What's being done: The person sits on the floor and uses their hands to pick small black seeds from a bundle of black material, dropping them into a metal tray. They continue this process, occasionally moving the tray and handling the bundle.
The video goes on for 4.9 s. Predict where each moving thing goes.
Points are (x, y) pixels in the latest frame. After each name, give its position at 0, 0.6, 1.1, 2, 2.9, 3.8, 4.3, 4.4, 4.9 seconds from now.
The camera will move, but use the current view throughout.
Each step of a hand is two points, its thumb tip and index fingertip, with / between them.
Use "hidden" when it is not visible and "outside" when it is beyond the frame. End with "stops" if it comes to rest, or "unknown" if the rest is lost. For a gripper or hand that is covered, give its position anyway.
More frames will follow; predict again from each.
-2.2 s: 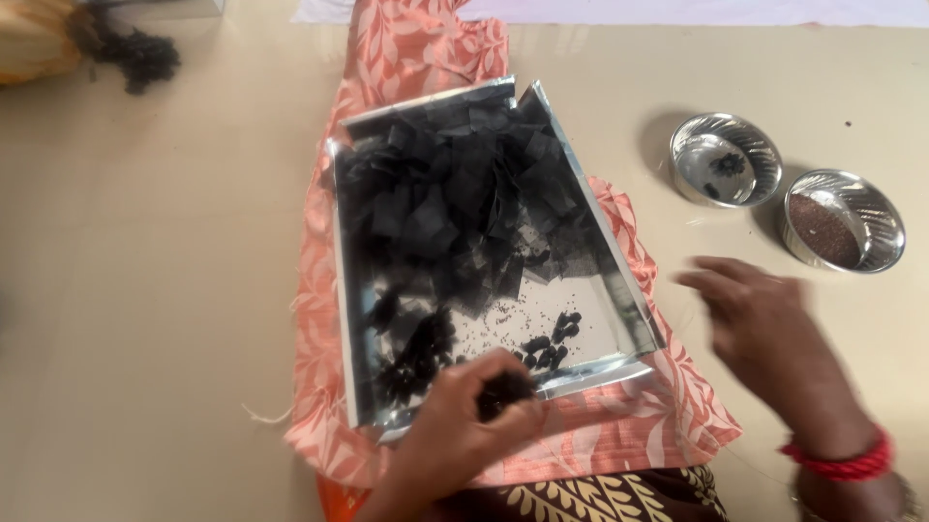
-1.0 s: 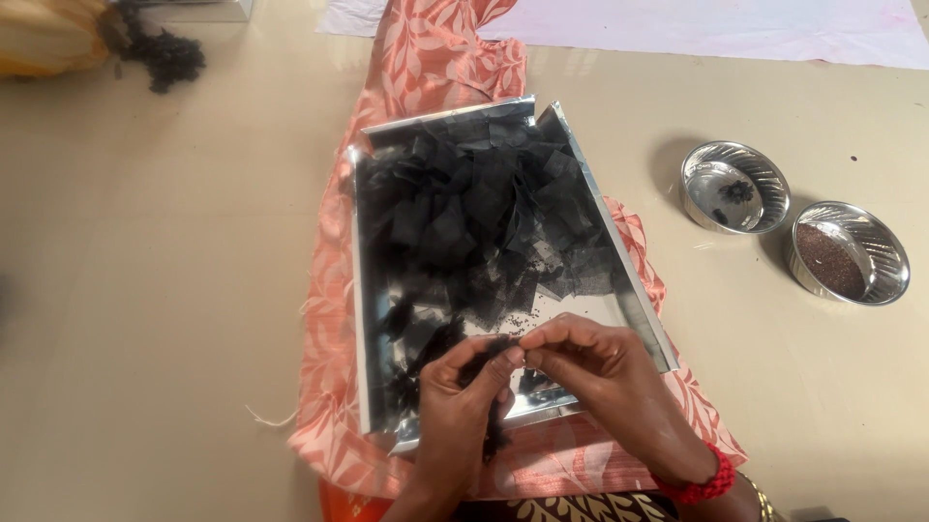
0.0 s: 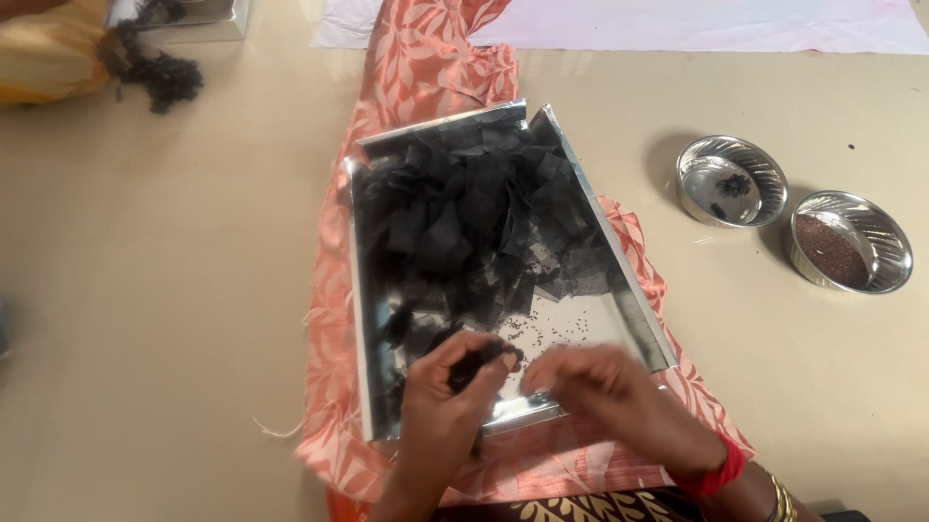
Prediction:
black fabric bundle: (476, 367) (480, 375) (478, 381) (465, 384) (477, 383) (436, 366) (539, 453) (537, 440) (493, 383)
left hand: (507, 364)/(511, 364) (515, 369)/(519, 374) (507, 372)/(502, 372) (501, 378)/(506, 375) (517, 380)/(512, 376) (480, 355)/(474, 347) (564, 465)/(567, 450) (566, 447)/(564, 437) (520, 367)/(530, 357)
right hand: (546, 364)/(532, 388) (522, 434)/(508, 430) (576, 391)/(587, 414) (684, 321)/(665, 334) (530, 386)/(508, 325) (730, 339)/(711, 356) (558, 368)/(564, 361) (558, 362)/(570, 360) (543, 357)/(536, 348)

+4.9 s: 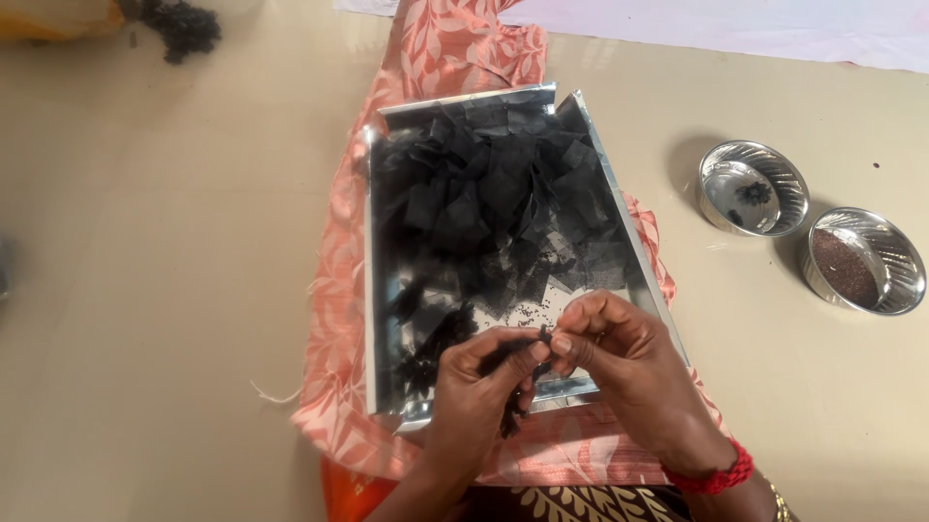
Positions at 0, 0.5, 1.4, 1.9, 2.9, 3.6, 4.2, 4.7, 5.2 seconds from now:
black fabric bundle: (509, 364) (496, 355) (491, 343) (506, 351) (510, 369) (492, 362) (490, 362) (505, 362) (474, 358)
left hand: (539, 351)/(549, 342) (525, 353)/(521, 364) (523, 340)/(521, 348) (537, 353)/(531, 364) (544, 367)/(545, 370) (517, 355)/(524, 362) (531, 360)/(527, 359) (518, 348)/(533, 343) (509, 363)/(509, 361)
right hand: (562, 342)/(556, 333) (546, 380)/(523, 337) (574, 362)/(557, 372) (588, 322)/(573, 320) (624, 352)/(617, 361) (693, 321)/(668, 322) (581, 388)/(560, 366) (551, 388)/(522, 348) (762, 355)/(744, 356)

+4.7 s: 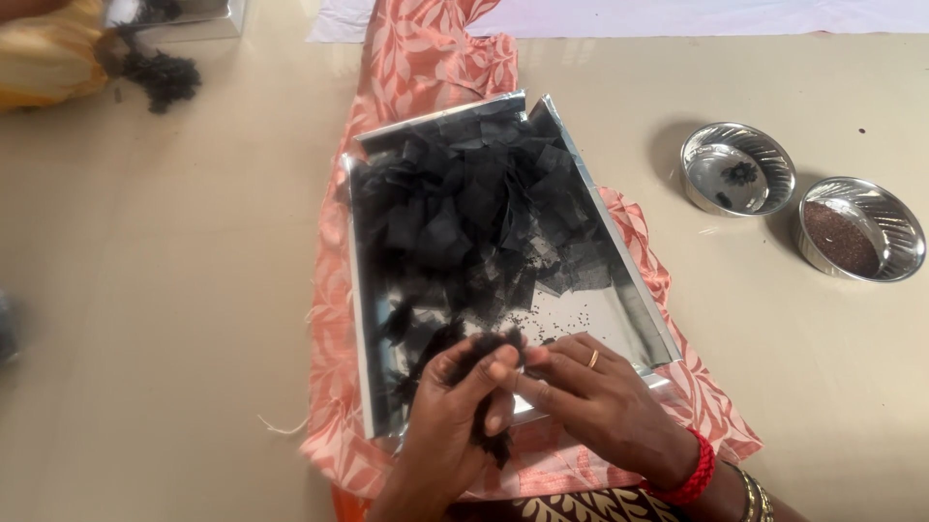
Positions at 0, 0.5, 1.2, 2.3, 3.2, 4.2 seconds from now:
black fabric bundle: (488, 368) (459, 367) (532, 432) (472, 362) (488, 374) (484, 364)
left hand: (499, 354)/(514, 347) (495, 369)/(495, 367) (554, 448)/(562, 445) (501, 358)/(503, 365) (514, 364)/(515, 362) (502, 354)/(502, 352)
right hand: (537, 390)/(502, 354) (742, 337)/(725, 340) (550, 355)/(547, 350) (531, 377)/(511, 344) (562, 330)/(545, 328) (567, 370)/(551, 372)

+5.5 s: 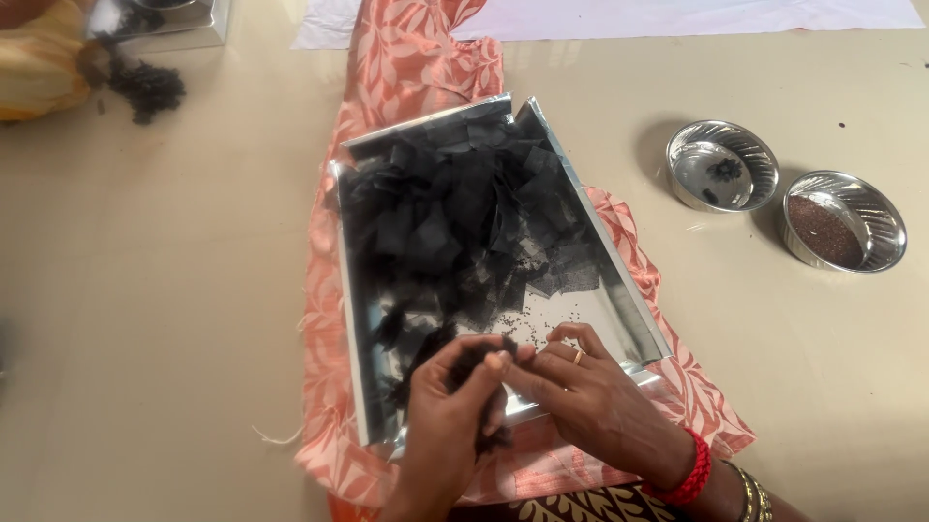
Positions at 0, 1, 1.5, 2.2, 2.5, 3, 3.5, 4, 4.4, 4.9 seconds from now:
black fabric bundle: (479, 371) (492, 382) (498, 381) (477, 385) (499, 393) (490, 394) (476, 394) (469, 395) (466, 386) (432, 361)
left hand: (498, 357)/(509, 353) (498, 369)/(513, 354) (505, 358)/(521, 356) (495, 356)/(498, 358) (543, 394)/(538, 394) (522, 385)/(519, 382) (509, 383)/(508, 380) (498, 381)/(497, 376) (501, 375)/(505, 372) (457, 348)/(458, 339)
right hand: (534, 395)/(495, 355) (536, 428)/(516, 390) (561, 383)/(545, 362) (774, 314)/(748, 321) (580, 420)/(543, 343) (630, 305)/(612, 250) (650, 310)/(632, 288) (604, 321)/(585, 282) (534, 419)/(493, 340) (656, 329)/(637, 339)

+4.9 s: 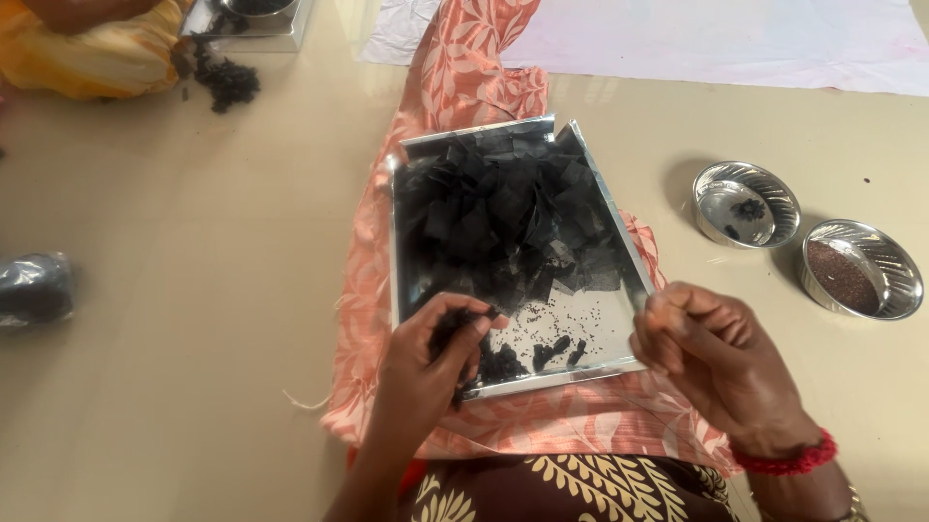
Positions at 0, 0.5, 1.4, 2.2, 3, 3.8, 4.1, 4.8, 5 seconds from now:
black fabric bundle: (459, 334) (493, 346) (471, 342) (501, 357) (498, 351) (507, 361) (507, 352) (487, 345) (472, 342)
left hand: (483, 323)/(484, 316) (524, 348)/(526, 332) (497, 328)/(500, 327) (532, 346)/(534, 350) (526, 340)/(525, 352) (528, 351)/(534, 341) (534, 356)/(545, 325) (518, 336)/(520, 342) (494, 326)/(499, 330)
right hand: (668, 318)/(650, 325) (534, 350)/(525, 350) (716, 324)/(699, 314) (629, 318)/(618, 315) (541, 363)/(523, 308) (644, 336)/(609, 320) (627, 347)/(587, 311) (650, 331)/(606, 313) (698, 316)/(671, 310)

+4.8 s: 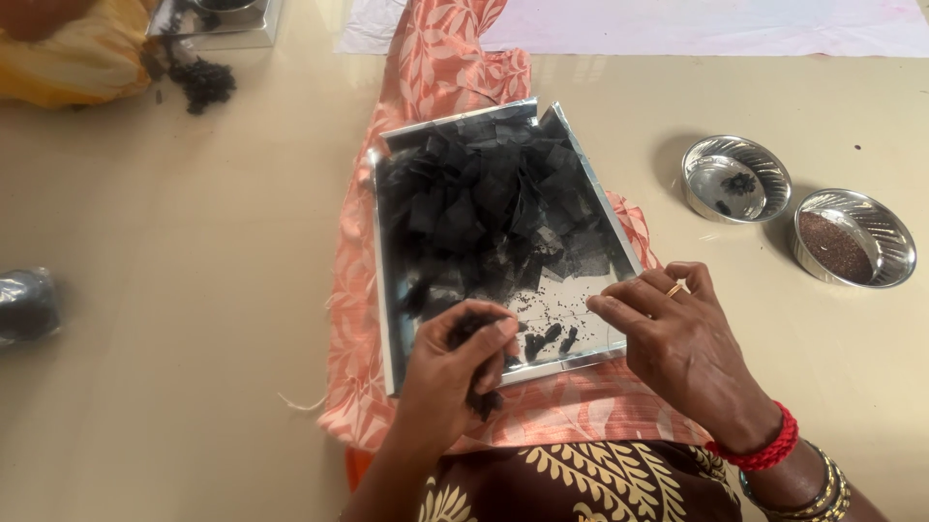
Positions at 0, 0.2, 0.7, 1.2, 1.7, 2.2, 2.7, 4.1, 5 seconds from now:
black fabric bundle: (475, 341) (459, 338) (473, 365) (457, 347) (498, 393) (486, 378) (490, 357) (478, 354) (488, 352)
left hand: (506, 330)/(508, 336) (482, 321)/(486, 324) (501, 367)/(502, 365) (489, 337)/(491, 343) (539, 408)/(543, 402) (519, 381)/(520, 394) (521, 344)/(525, 334) (505, 342)/(499, 345) (518, 347)/(518, 350)
right hand: (640, 318)/(595, 302) (688, 300)/(661, 295) (725, 301)/(727, 315) (751, 333)/(742, 333) (798, 314)/(746, 282) (555, 335)/(546, 329) (538, 330)/(537, 329) (545, 350)/(534, 369) (565, 319)/(553, 336)

